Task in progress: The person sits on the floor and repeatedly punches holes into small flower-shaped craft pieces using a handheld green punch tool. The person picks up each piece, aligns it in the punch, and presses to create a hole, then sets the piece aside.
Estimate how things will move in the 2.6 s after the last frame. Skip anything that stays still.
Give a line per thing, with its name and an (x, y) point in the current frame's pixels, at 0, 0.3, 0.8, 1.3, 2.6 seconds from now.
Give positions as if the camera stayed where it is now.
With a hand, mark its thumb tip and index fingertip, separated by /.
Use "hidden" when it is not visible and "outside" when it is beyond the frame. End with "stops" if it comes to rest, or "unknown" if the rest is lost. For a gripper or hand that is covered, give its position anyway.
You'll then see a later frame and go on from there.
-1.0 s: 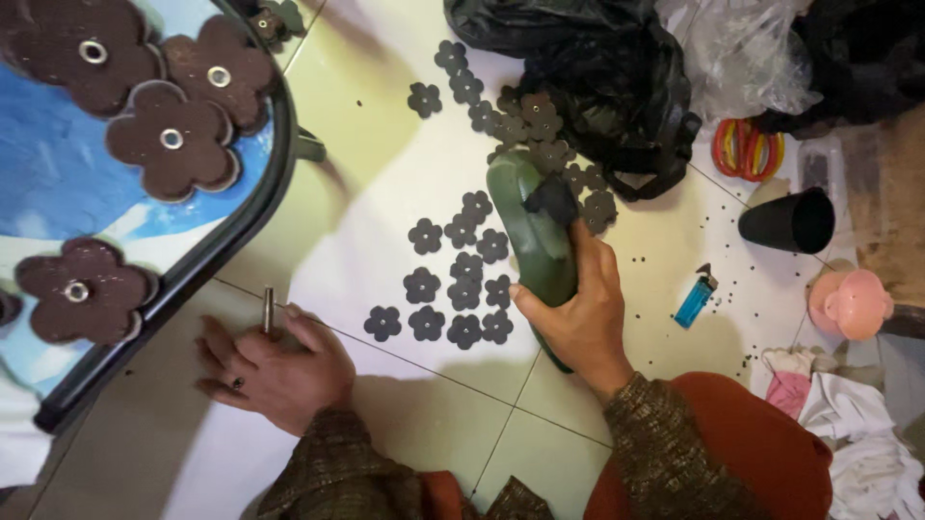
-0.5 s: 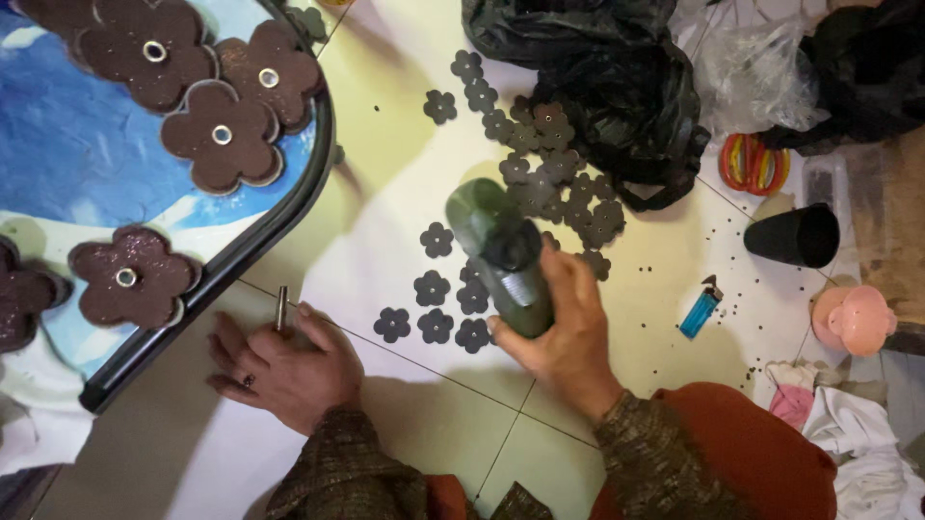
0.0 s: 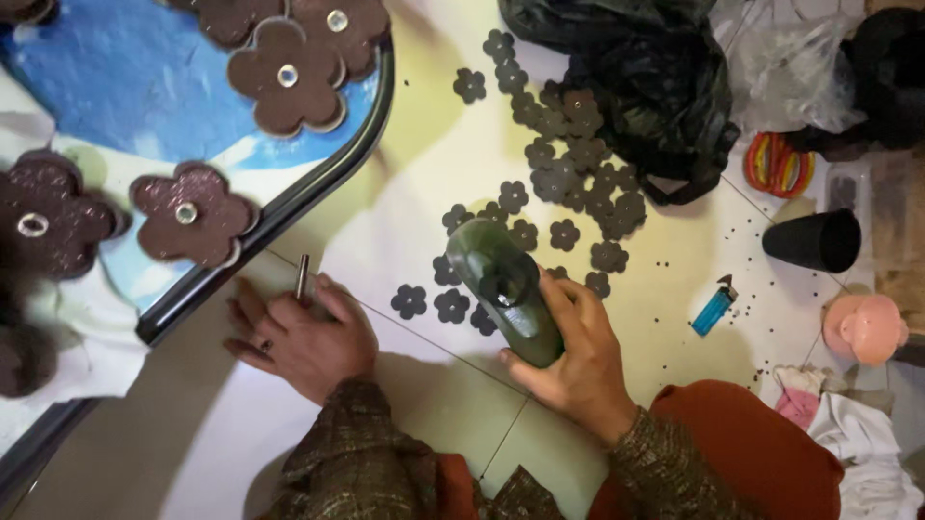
dark green spray bottle: (507, 293) (498, 302) (495, 339) (523, 349) (480, 420)
metal hole punch rod: (302, 279) (306, 276) (309, 270) (310, 270) (514, 198)
left hand: (318, 280)/(297, 302) (320, 278)/(295, 294) (320, 274)/(303, 294) (332, 270)/(305, 287) (527, 222)/(486, 216)
right hand: (507, 354)/(543, 272) (501, 367)/(527, 282) (499, 400)/(520, 315) (514, 413)/(549, 322) (493, 465)/(481, 371)

